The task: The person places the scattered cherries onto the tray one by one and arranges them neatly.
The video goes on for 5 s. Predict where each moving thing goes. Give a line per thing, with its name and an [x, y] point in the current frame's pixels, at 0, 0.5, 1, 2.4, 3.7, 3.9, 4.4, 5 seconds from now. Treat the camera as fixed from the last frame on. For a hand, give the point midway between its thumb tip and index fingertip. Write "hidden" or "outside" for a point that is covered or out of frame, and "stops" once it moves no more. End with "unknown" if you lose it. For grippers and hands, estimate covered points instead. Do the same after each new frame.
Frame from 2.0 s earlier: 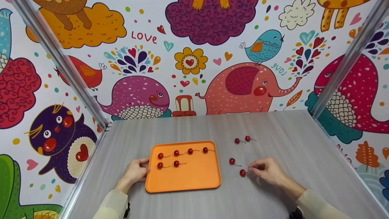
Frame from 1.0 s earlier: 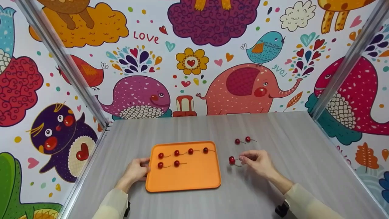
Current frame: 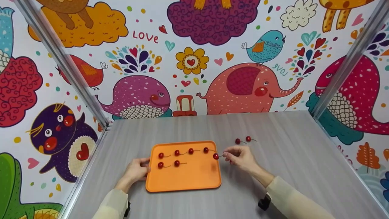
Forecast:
red cherry with stem: [216, 156] [205, 158] [197, 161] [191, 161] stops
right hand: [224, 158] [212, 158] [204, 159] [196, 160] [199, 161] [201, 160] [209, 157] [221, 157]

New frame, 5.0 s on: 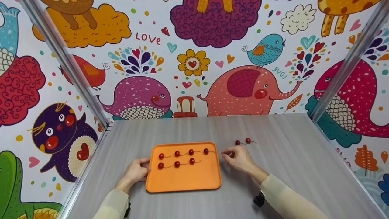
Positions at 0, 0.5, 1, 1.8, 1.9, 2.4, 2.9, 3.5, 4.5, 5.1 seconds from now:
red cherry with stem: [232, 162] [232, 162] [232, 162] [232, 166] [231, 166] [230, 164] [228, 159] [219, 156] [209, 161] [205, 160]
right hand: [221, 158] [233, 158] [241, 168] [241, 170] [241, 169] [239, 167] [237, 162] [228, 158] [216, 160] [214, 161]

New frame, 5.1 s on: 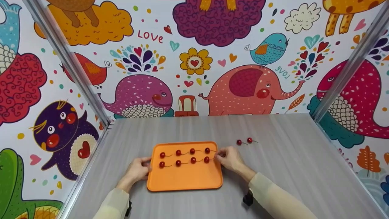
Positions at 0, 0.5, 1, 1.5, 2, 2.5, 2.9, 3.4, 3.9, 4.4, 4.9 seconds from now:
red cherry with stem: [239, 142] [239, 142] [239, 142] [239, 142] [239, 142] [239, 142] [239, 142] [239, 142] [238, 143] [236, 143] [231, 144]
right hand: [215, 160] [216, 160] [217, 159] [222, 156] [235, 153] [244, 152] [244, 148] [243, 147] [242, 148] [240, 149] [234, 150]

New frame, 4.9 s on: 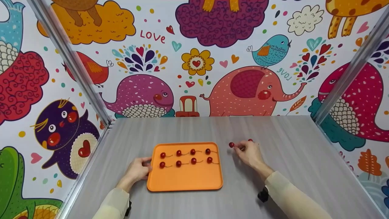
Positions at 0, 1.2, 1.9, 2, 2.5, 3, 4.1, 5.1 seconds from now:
red cherry with stem: [232, 145] [211, 152] [194, 161] [191, 163] [179, 169] [168, 172] [161, 179] [161, 179]
right hand: [234, 151] [216, 155] [199, 163] [196, 166] [184, 171] [173, 174] [166, 182] [170, 178]

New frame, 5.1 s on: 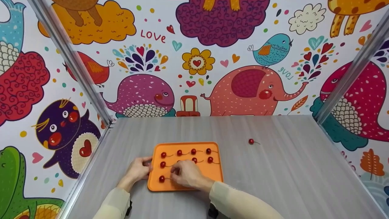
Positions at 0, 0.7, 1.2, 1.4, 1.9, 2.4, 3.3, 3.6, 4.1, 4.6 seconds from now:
right hand: [171, 178] [201, 158] [227, 150] [235, 150] [252, 148] [256, 146] [254, 146] stops

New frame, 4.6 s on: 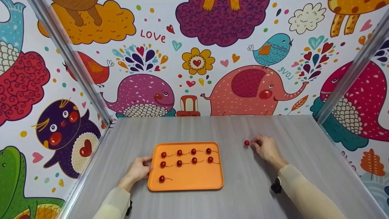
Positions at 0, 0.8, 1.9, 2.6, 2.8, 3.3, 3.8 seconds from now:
red cherry with stem: [247, 143] [238, 146] [212, 159] [190, 172] [185, 174] [180, 178] [179, 178]
right hand: [252, 146] [244, 150] [217, 161] [194, 172] [189, 175] [186, 180] [184, 181]

